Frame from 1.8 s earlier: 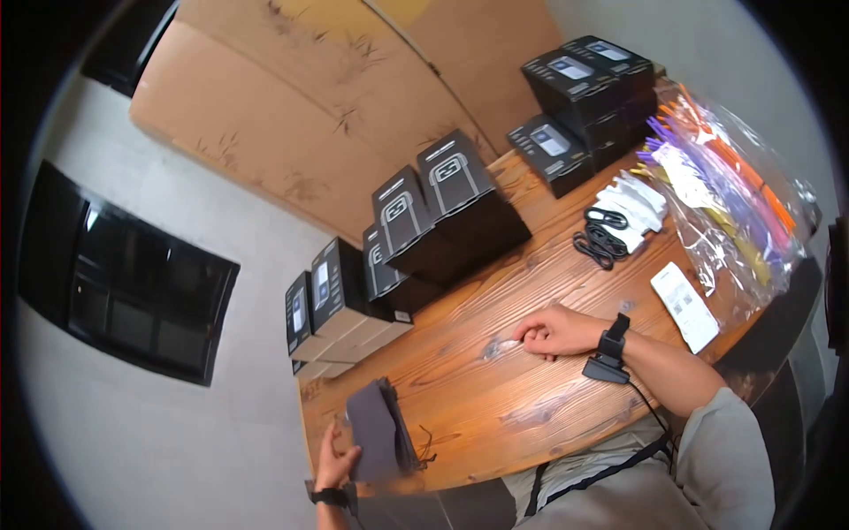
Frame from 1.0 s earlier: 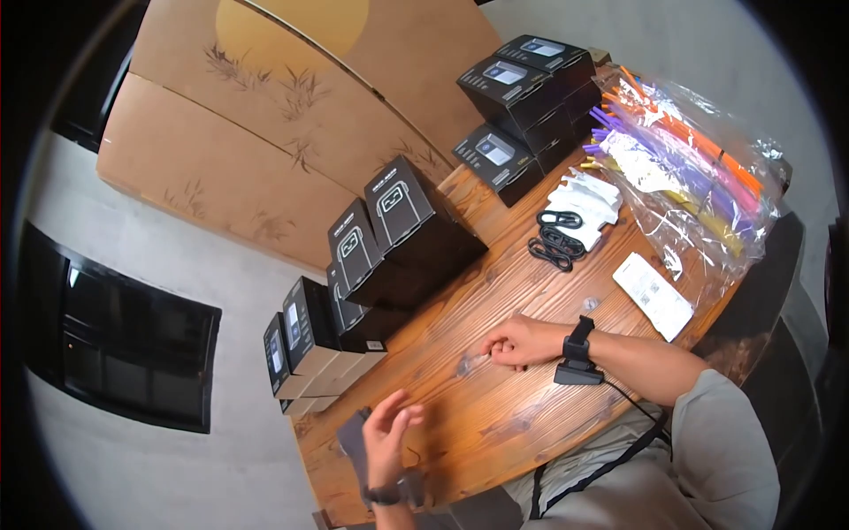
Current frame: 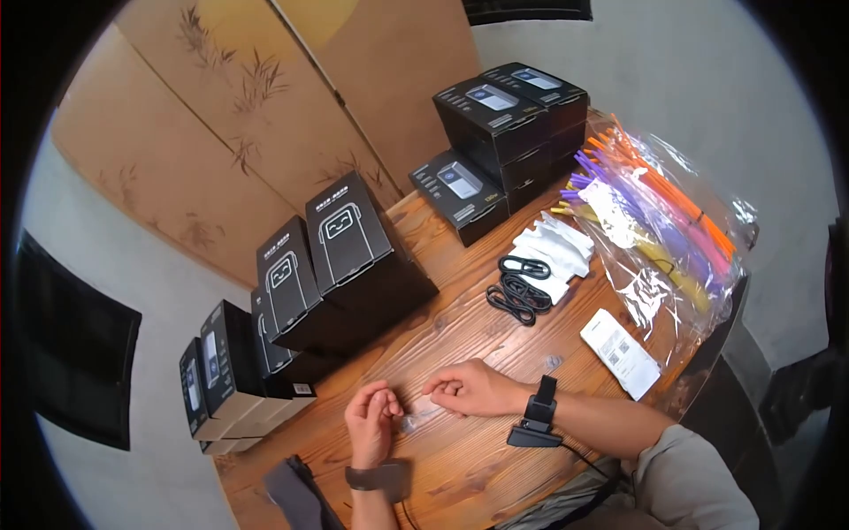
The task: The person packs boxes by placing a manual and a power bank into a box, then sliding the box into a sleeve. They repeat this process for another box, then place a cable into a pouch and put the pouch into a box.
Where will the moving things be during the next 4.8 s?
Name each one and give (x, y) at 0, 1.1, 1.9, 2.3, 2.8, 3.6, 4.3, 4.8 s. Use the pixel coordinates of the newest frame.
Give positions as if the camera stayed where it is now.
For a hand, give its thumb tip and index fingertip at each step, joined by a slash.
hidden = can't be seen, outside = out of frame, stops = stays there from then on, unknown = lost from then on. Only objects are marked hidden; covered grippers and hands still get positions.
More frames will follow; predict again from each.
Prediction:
left hand: (381, 393)/(385, 382) (382, 392)/(386, 382) (383, 391)/(389, 382) (386, 391)/(392, 381) (381, 407)/(386, 399) (388, 411)/(395, 402) stops
right hand: (436, 400)/(428, 394) (433, 398)/(425, 393) (432, 398)/(425, 393) (435, 398)/(427, 393) (436, 397)/(428, 392) (479, 286)/(477, 272) (460, 217)/(466, 207) (440, 226)/(470, 191)

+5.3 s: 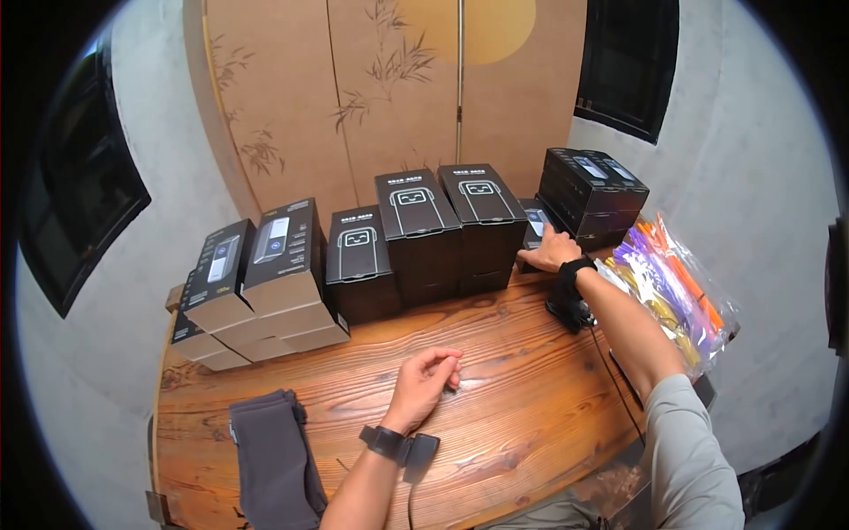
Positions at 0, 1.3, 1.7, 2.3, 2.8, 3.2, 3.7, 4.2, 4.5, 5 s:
black printed power bank sleeve: (533, 225) (491, 365) (470, 390) (472, 395) (472, 396) (465, 394) (440, 366) (439, 354) (442, 349) (428, 347)
black flip-lid box with smiley drawing: hidden hidden hidden hidden hidden hidden (501, 381) (497, 370) (500, 360) (510, 350)
right hand: (522, 252)/(553, 230) (526, 432)/(536, 363) (501, 375)/(483, 344) (544, 432)/(485, 341) (543, 428)/(487, 347) (539, 419)/(484, 350) (514, 388)/(496, 330) (508, 405)/(492, 331) (508, 393)/(498, 323) (530, 381)/(513, 318)

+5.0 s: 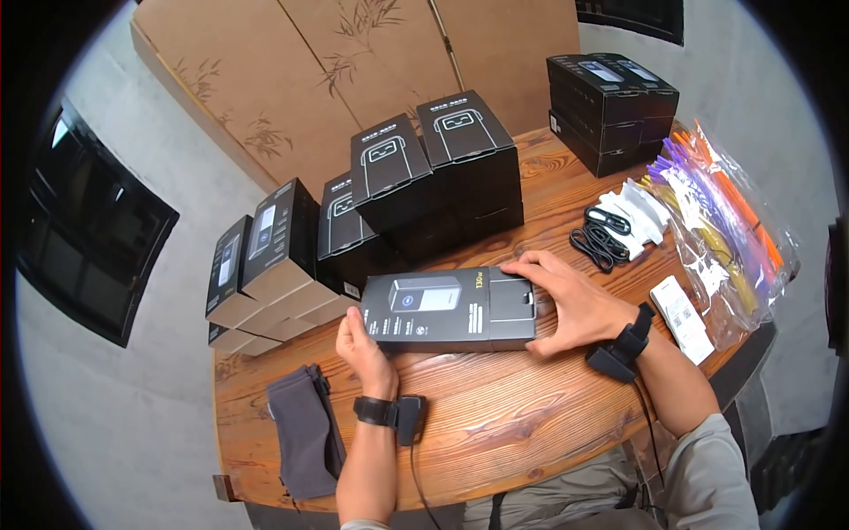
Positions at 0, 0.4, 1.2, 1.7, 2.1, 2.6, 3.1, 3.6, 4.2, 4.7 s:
black printed power bank sleeve: (424, 309) (423, 307) (406, 312) (388, 336) (420, 366) (432, 366) (436, 366) (435, 368) (435, 368) (412, 368)
black flip-lid box with smiley drawing: (511, 307) (517, 305) (547, 286) (541, 281) (517, 290) (481, 303) (479, 299) stops
left hand: (349, 309)/(369, 323) (348, 309)/(367, 323) (329, 317)/(349, 326) (308, 327)/(328, 339) (331, 311)/(348, 341) (354, 306)/(365, 325) (362, 304)/(370, 325) (340, 317)/(354, 314) (440, 458)/(380, 400) (413, 441)/(372, 408)
right hand: (538, 342)/(512, 268) (543, 345)/(513, 268) (614, 319)/(578, 239) (606, 324)/(574, 241) (579, 345)/(550, 249) (535, 360)/(510, 274) (535, 350)/(512, 282) (541, 340)/(518, 285) stops

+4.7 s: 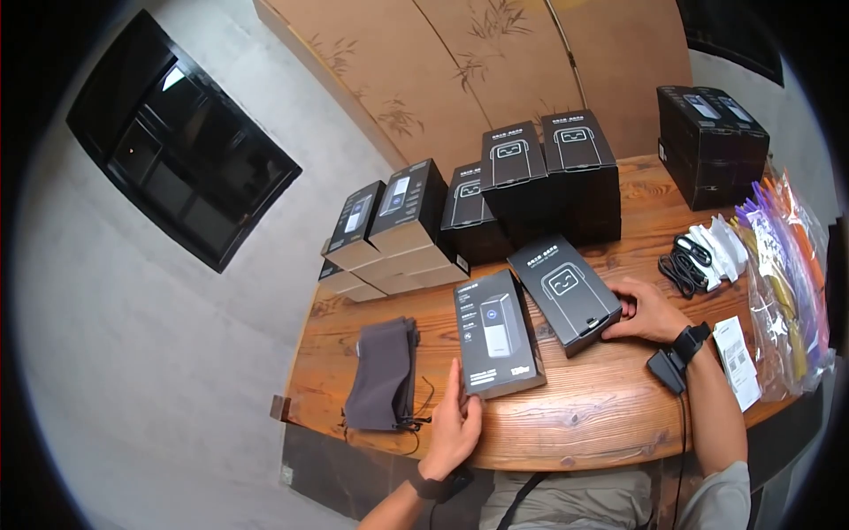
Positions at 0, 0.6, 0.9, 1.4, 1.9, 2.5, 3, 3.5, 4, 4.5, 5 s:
black printed power bank sleeve: (497, 335) (434, 350) (284, 296) (296, 261) (322, 241) (333, 230) stops
black flip-lid box with smiley drawing: (564, 289) (563, 289) (562, 290) (562, 289) (563, 288) (562, 287) (562, 288) (550, 291) (554, 295) (542, 303) (546, 311)
left hand: (477, 398)/(453, 360) (372, 379)/(389, 379) (270, 358)/(281, 353) (276, 301)/(283, 298) (303, 274)/(305, 270) (307, 283)/(300, 273) (524, 311)/(511, 278) (524, 320)/(509, 271) (519, 332)/(513, 273) (532, 332)/(516, 272) (525, 321)/(506, 271)
right hand: (607, 338)/(600, 289) (607, 337)/(597, 291) (605, 336)/(597, 290) (604, 335)/(597, 290) (604, 335)/(597, 288) (607, 335)/(599, 281) (606, 329)/(595, 275) (593, 338)/(582, 285) (597, 322)/(586, 291) (590, 341)/(579, 312) (585, 337)/(583, 286)

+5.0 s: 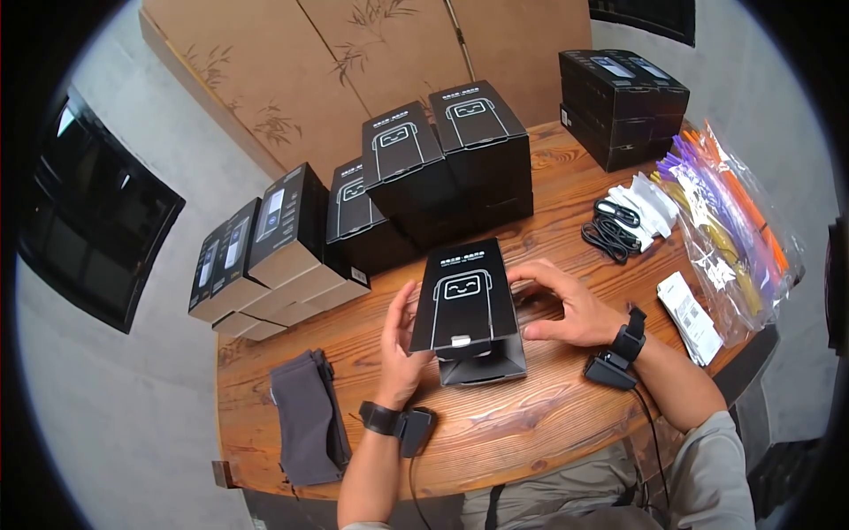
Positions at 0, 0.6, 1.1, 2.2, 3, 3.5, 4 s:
black flip-lid box with smiley drawing: (468, 317) (478, 316) (463, 339) (482, 346) stops
left hand: (447, 333)/(410, 279) (451, 338)/(418, 281) (453, 334)/(423, 285) (422, 315)/(421, 309) stops
right hand: (523, 338)/(507, 279) (517, 375)/(495, 322) (511, 407)/(511, 366) (522, 395)/(516, 362) (524, 373)/(514, 369) (513, 383)/(493, 352) (513, 375)/(510, 368)

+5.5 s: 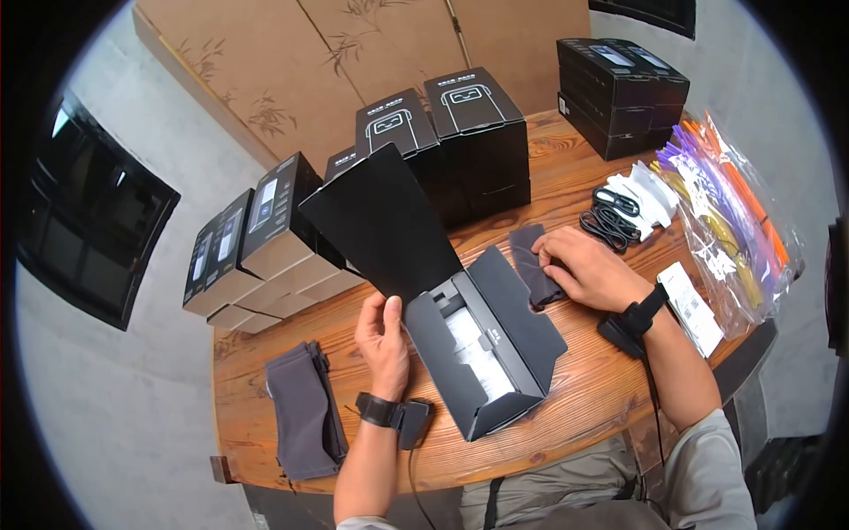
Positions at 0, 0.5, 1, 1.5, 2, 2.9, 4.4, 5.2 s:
left hand: (395, 299)/(399, 293) (401, 299)/(404, 295) (408, 301)/(409, 294) (410, 302)/(411, 293) stops
right hand: (552, 267)/(552, 257) (530, 300)/(527, 286) (521, 360)/(500, 346) (510, 373)/(507, 349) (500, 387)/(488, 347) (516, 385)/(495, 349) (501, 367)/(491, 352) (502, 373)/(488, 353)

